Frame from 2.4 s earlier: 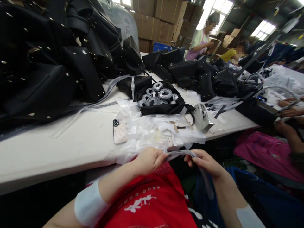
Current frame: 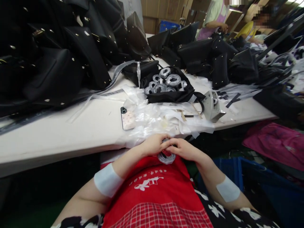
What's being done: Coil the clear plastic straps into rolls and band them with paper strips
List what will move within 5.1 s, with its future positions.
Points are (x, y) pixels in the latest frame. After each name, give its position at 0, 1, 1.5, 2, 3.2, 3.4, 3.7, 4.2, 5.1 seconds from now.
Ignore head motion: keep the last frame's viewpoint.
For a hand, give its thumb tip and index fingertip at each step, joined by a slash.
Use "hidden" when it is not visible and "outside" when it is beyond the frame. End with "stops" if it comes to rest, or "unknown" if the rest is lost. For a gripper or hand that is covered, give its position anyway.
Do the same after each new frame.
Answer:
dark strap in clear plastic: (166, 155) (164, 161) (164, 163) (163, 165) (167, 166) (169, 168) (170, 166) (170, 163) (173, 149)
paper strip: hidden (170, 138) (174, 149) (178, 163) (171, 158) (174, 157) (175, 160) (173, 155) (171, 149)
left hand: (173, 142)/(174, 141) (168, 148)/(168, 154) (167, 152)/(167, 153) (166, 150)/(168, 154) (171, 155)/(171, 161) (173, 160)/(172, 165) (173, 161)/(174, 165) (171, 159)/(169, 155) (172, 150)/(171, 144)
right hand: (167, 148)/(164, 148) (176, 138)/(176, 137) unknown

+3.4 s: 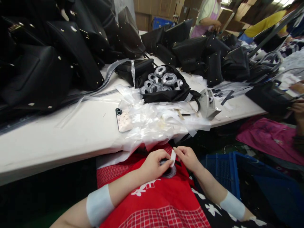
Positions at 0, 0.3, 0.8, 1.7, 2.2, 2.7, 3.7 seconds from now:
dark strap in clear plastic: (168, 169) (171, 167) (170, 165) (175, 148) hidden hidden (167, 142)
paper strip: (173, 158) (174, 161) (171, 156) (169, 150) hidden hidden (163, 144)
left hand: (172, 161)/(172, 166) (172, 162)/(173, 166) (170, 160)/(168, 156) (171, 151)/(169, 145) unknown
right hand: (173, 148)/(176, 159) (170, 154)/(171, 155) (172, 158)/(170, 157) (206, 131)/(205, 122) (216, 105)/(215, 106) (219, 115)/(217, 116) (167, 150)/(166, 152)

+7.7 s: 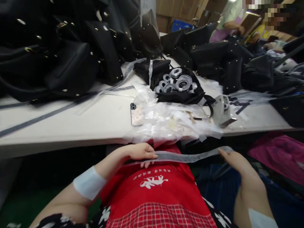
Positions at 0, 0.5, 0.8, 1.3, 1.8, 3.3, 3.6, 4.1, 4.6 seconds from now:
dark strap in clear plastic: (183, 158) (168, 155) (170, 156) (169, 151) (165, 159) (188, 147) (182, 142) (189, 146) (172, 130)
left hand: (160, 158)/(152, 165) (163, 159)/(159, 168) (158, 158)/(154, 170) (164, 153)/(161, 167) (169, 158)/(164, 170) (185, 156)/(177, 169) (183, 135)/(189, 143) (188, 149)/(181, 159) (180, 124)/(180, 126)
right hand: (219, 142)/(220, 148) (184, 149)/(187, 156) (188, 149)/(193, 157) (183, 148)/(185, 156) (171, 159)/(174, 163) (202, 140)/(196, 145) (180, 151)/(174, 146) (198, 152)/(194, 149) (181, 161)/(173, 171)

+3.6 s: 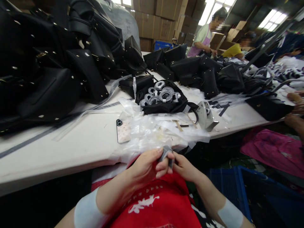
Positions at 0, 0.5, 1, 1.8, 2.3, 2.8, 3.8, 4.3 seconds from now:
dark strap in clear plastic: (167, 155) (176, 158) (157, 143) (165, 153) (152, 132) (173, 162) (159, 136) (176, 150)
left hand: (164, 148)/(172, 156) (175, 161)/(169, 173) (163, 136)/(164, 138) (160, 141)/(164, 156) (145, 123)/(153, 127) (173, 161)/(165, 168) (160, 127)/(160, 130) (174, 151)/(166, 156)
right hand: (168, 165)/(162, 159) (186, 163)/(183, 159) (169, 176)/(162, 188) (175, 164)/(173, 156) (173, 160)/(169, 163) (182, 167)/(180, 171) (169, 166)/(164, 175) (180, 149)/(179, 157)

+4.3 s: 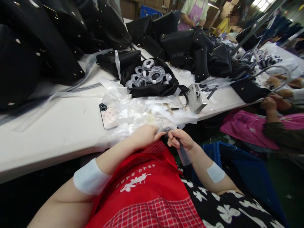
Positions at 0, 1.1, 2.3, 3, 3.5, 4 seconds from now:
dark strap in clear plastic: (166, 131) (153, 148) (155, 161) stops
left hand: (165, 133)/(156, 138) (157, 140)/(160, 133) (160, 149)/(159, 154) (162, 147)/(162, 151) (161, 148)/(161, 152) (159, 146)/(161, 150)
right hand: (171, 131)/(170, 138) (156, 145)/(154, 144) (166, 131)/(164, 131) (183, 105)/(183, 103) (184, 105)/(183, 104) (189, 105)/(188, 105)

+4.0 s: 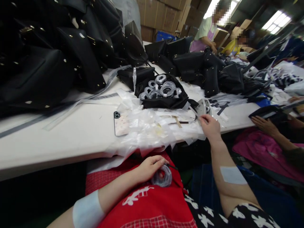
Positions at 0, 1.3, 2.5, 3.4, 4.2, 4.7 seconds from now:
dark strap in clear plastic: (162, 175) (164, 179) (164, 176) (163, 172) (172, 154) hidden
paper strip: (195, 112) (171, 163) (167, 165) (166, 162) (170, 157) hidden
left hand: (166, 160)/(168, 164) (171, 168)/(168, 172) (169, 166)/(164, 163) (167, 160)/(168, 160) (172, 156)/(169, 152) unknown
right hand: (199, 119)/(198, 119) (168, 154)/(168, 164) (167, 167)/(166, 165) (172, 169)/(164, 159) (218, 114)/(214, 116) (214, 124)/(215, 128)

